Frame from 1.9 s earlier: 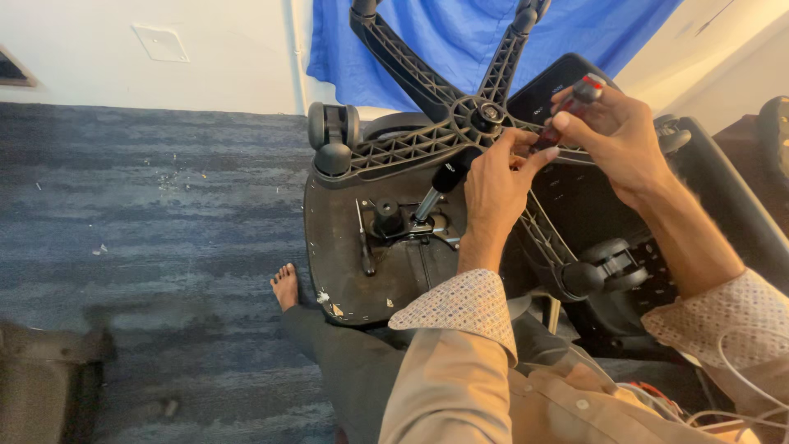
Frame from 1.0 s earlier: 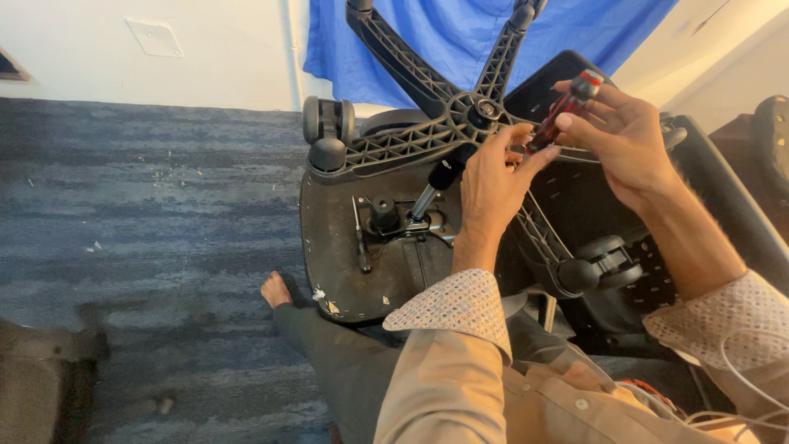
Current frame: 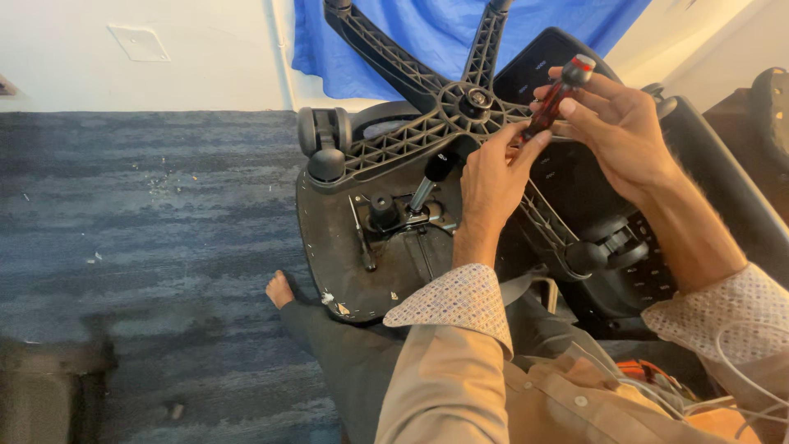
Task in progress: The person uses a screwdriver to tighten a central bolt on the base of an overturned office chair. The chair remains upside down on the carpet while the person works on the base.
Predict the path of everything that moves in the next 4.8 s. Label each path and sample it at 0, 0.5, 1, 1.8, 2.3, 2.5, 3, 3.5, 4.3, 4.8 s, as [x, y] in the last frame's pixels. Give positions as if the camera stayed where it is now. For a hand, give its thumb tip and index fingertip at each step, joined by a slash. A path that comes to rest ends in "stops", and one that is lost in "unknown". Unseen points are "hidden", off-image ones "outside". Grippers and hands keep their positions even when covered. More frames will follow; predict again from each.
red and black screwdriver: [549, 109] [551, 110] [551, 111] [547, 126] [558, 116] [554, 116] [538, 128] [532, 122] [529, 110] [532, 117]
left hand: [547, 134]/[531, 125] [541, 133]/[535, 125] [535, 135]/[535, 134] [496, 211]/[480, 211] [524, 168]/[500, 124] [554, 148]/[526, 112] [539, 148]/[515, 117] [526, 147]/[503, 131] [528, 137]/[513, 122] [536, 139]/[521, 121]
right hand: [568, 107]/[556, 75] [575, 100]/[559, 72] [569, 112]/[557, 80] [553, 125]/[554, 94] [569, 110]/[579, 80] [561, 111]/[577, 81] [539, 126]/[542, 88] [514, 134]/[527, 113] [543, 117]/[542, 69] [550, 124]/[550, 78]

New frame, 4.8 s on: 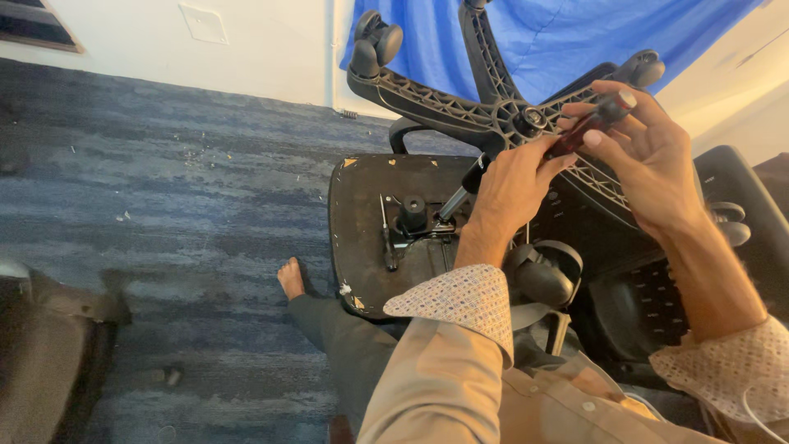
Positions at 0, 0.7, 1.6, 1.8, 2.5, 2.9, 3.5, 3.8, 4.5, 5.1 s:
red and black screwdriver: [574, 134] [587, 138] [581, 134] [586, 139] [580, 128] [578, 126] [575, 123] [583, 124] [577, 122] [559, 121]
left hand: [576, 156]/[562, 138] [587, 169]/[560, 140] [578, 161]/[563, 132] [578, 163]/[563, 140] [573, 156]/[561, 129] [567, 151]/[559, 129] [572, 149]/[556, 123] [576, 153]/[553, 130] [561, 146]/[552, 130] [563, 149]/[546, 128]
right hand: [594, 142]/[599, 97] [576, 133]/[587, 114] [590, 131]/[600, 91] [585, 130]/[588, 110] [592, 130]/[601, 84] [598, 132]/[602, 92] [591, 121]/[596, 76] [575, 119]/[586, 95] [599, 118]/[608, 71] [579, 115]/[578, 81]

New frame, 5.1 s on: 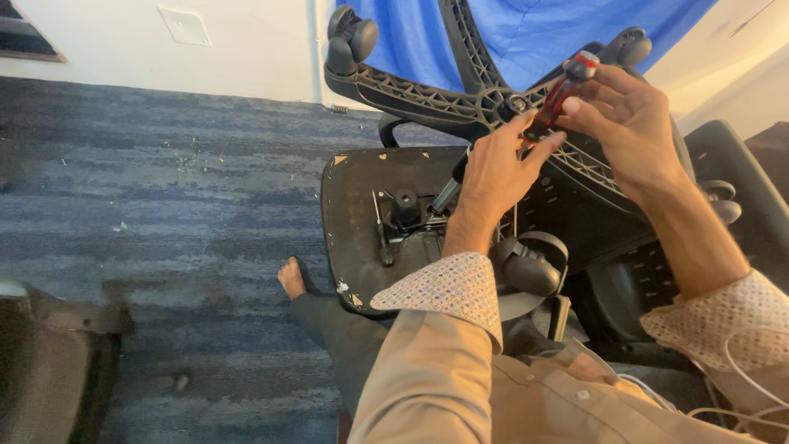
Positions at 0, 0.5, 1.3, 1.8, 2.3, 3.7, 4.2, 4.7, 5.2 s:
red and black screwdriver: [550, 109] [555, 107] [567, 115] [565, 122] [571, 122] stops
left hand: [556, 137]/[537, 116] [554, 134]/[539, 116] [553, 145]/[536, 133] [553, 145]/[539, 132] [554, 150]/[541, 139] [562, 152]/[545, 138] stops
right hand: [570, 101]/[568, 66] [573, 100]/[574, 58] [566, 110]/[565, 95] [566, 112]/[567, 86] [566, 112]/[563, 100] [569, 112]/[568, 104] [568, 114]/[567, 102] [564, 118]/[562, 108] [569, 111]/[563, 101]

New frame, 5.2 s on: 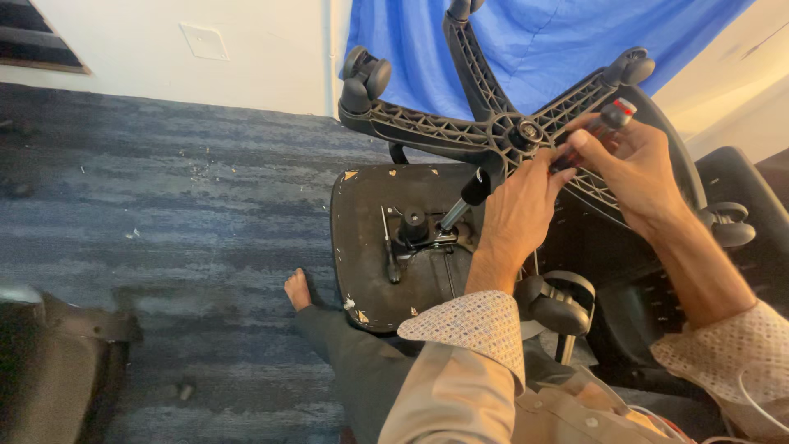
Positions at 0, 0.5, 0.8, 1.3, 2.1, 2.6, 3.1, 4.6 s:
right hand: [574, 134]/[568, 123] [573, 135]/[568, 119] [573, 138]/[575, 116] [567, 141]/[571, 117] [588, 138]/[577, 108] [586, 141]/[579, 106] [577, 143]/[570, 119] [564, 144]/[565, 121]

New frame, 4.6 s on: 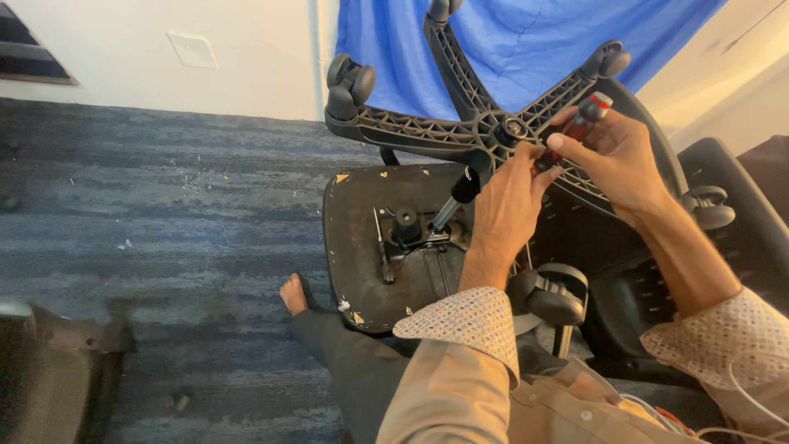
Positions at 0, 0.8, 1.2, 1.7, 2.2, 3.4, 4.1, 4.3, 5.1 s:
red and black screwdriver: [563, 139] [559, 139] [561, 141] [564, 144] [571, 151] [567, 125] [582, 123] [571, 121] [554, 98]
black office chair with five-star wheeled base: [503, 136] [503, 136] [503, 136] [503, 136] [505, 130] [506, 114] stops
left hand: [557, 166]/[537, 154] [560, 166]/[533, 149] [547, 162]/[537, 153] [561, 174]/[532, 140] [528, 220]/[488, 221] [553, 166]/[532, 121] [565, 143]/[558, 129] [562, 145]/[552, 131] [565, 130]/[536, 99]
right hand: [552, 139]/[552, 117] [564, 138]/[558, 114] [578, 140]/[575, 95] [574, 150]/[571, 110] [570, 155]/[594, 103] [556, 129]/[579, 87] [566, 133]/[587, 99] [583, 127]/[591, 80] [558, 99]/[560, 75]

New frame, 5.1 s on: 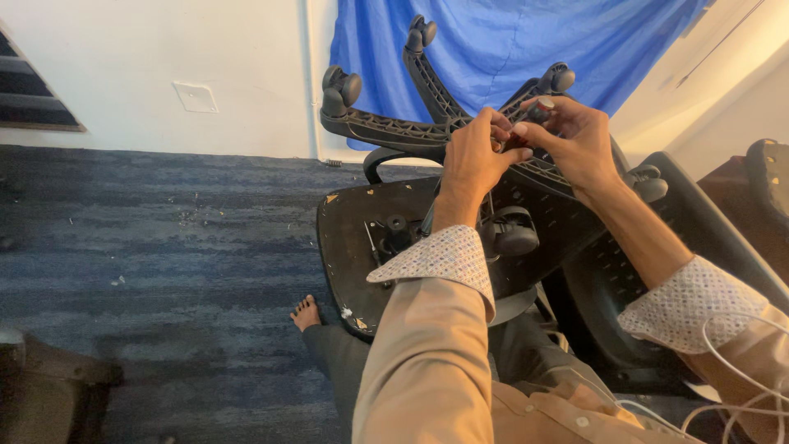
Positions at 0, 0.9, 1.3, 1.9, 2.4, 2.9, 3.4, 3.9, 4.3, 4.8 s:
red and black screwdriver: [519, 126] [522, 127] [531, 128] [536, 133] [539, 131] [537, 133] [535, 127] [534, 137] [530, 131] [529, 130]
left hand: [531, 152]/[504, 128] [525, 139]/[519, 137] [528, 141]/[523, 148] [525, 138]/[522, 152] [530, 142]/[528, 155] [533, 145]/[521, 145] [531, 145]/[520, 147] [539, 152]/[518, 135] stops
right hand: [522, 126]/[522, 107] [535, 123]/[529, 98] [547, 120]/[539, 100] [555, 125]/[549, 98] [558, 126]/[554, 99] [555, 127]/[550, 100] [544, 128]/[539, 102] [540, 124]/[542, 98] [553, 121]/[555, 81] [550, 129]/[548, 91]

